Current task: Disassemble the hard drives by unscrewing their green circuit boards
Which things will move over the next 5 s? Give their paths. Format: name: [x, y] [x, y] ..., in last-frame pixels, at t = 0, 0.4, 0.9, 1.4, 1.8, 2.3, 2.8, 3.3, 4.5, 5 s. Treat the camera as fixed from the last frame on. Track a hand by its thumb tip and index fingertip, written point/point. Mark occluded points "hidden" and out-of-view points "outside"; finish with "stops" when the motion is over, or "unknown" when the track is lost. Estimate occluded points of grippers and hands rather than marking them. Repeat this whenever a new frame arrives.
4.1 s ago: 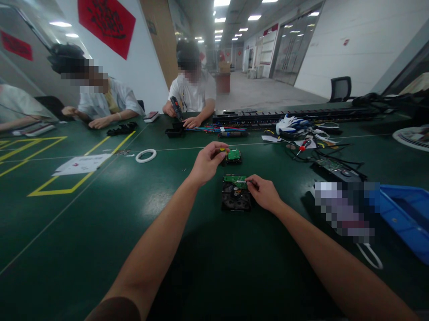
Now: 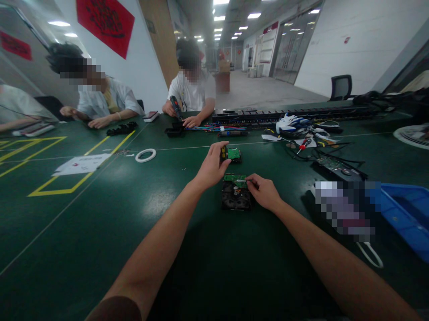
left hand: [228, 160]/[230, 143] [228, 162]/[228, 144] [226, 156]/[227, 147] [225, 156]/[229, 146] [223, 154]/[230, 143] [227, 154]/[228, 146] [224, 151]/[226, 146] [227, 155]/[224, 144] [221, 152]/[219, 144] [221, 152]/[227, 143]

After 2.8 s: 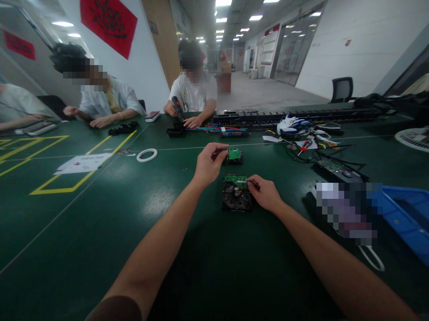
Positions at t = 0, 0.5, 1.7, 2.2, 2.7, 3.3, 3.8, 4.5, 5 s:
left hand: [225, 152]/[228, 147] [228, 155]/[225, 145] [223, 153]/[220, 145] [223, 153]/[228, 144] [233, 157]/[232, 150] [226, 154]/[233, 148] [230, 156]/[230, 146] [230, 156]/[229, 150] [226, 153]/[229, 146]

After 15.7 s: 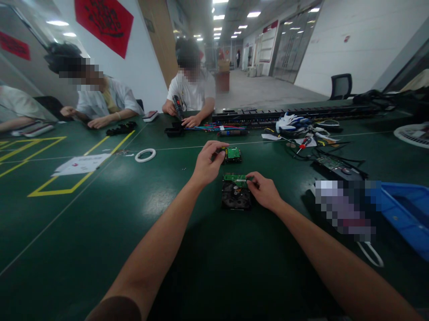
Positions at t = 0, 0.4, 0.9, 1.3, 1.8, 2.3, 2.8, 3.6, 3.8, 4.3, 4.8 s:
yellow and black screwdriver: [219, 151] [218, 151] [219, 149] [218, 150] [217, 151] [218, 150] [220, 151] [221, 151] [221, 152] [220, 152] [250, 165]
left hand: [224, 152]/[230, 145] [225, 152]/[228, 146] [225, 152]/[227, 145] [223, 151]/[226, 144] [223, 152]/[225, 145] [225, 152]/[226, 146] [226, 152]/[229, 146] [225, 155]/[231, 145] [226, 155]/[230, 146] [224, 154]/[229, 143] [248, 168]/[255, 160]
right hand: [249, 181]/[246, 178] [250, 180]/[248, 181] [249, 180]/[248, 181] [248, 180]/[247, 182] [248, 181]/[247, 182] [248, 181]/[247, 182] [248, 181]/[247, 182] [248, 181]/[247, 181] [248, 181]/[247, 182] [248, 180]/[247, 179] [250, 178]/[252, 162]

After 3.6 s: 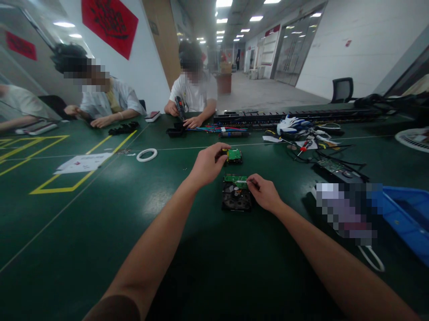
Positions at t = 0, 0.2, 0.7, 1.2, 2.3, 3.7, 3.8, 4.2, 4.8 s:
yellow and black screwdriver: [222, 152] [222, 153] [221, 154] [250, 167] [259, 178] stops
left hand: [226, 157]/[232, 146] [227, 156]/[231, 147] [225, 155]/[230, 144] [249, 170]/[255, 162] [179, 163]/[179, 165] [187, 166]/[186, 167] [185, 165]/[185, 165] [179, 165]/[179, 164] [190, 169]/[192, 167]
right hand: [249, 182]/[248, 183] [249, 182]/[248, 183] [249, 182]/[248, 181] [250, 180]/[253, 164] [252, 177]/[255, 176] [251, 179]/[253, 179] stops

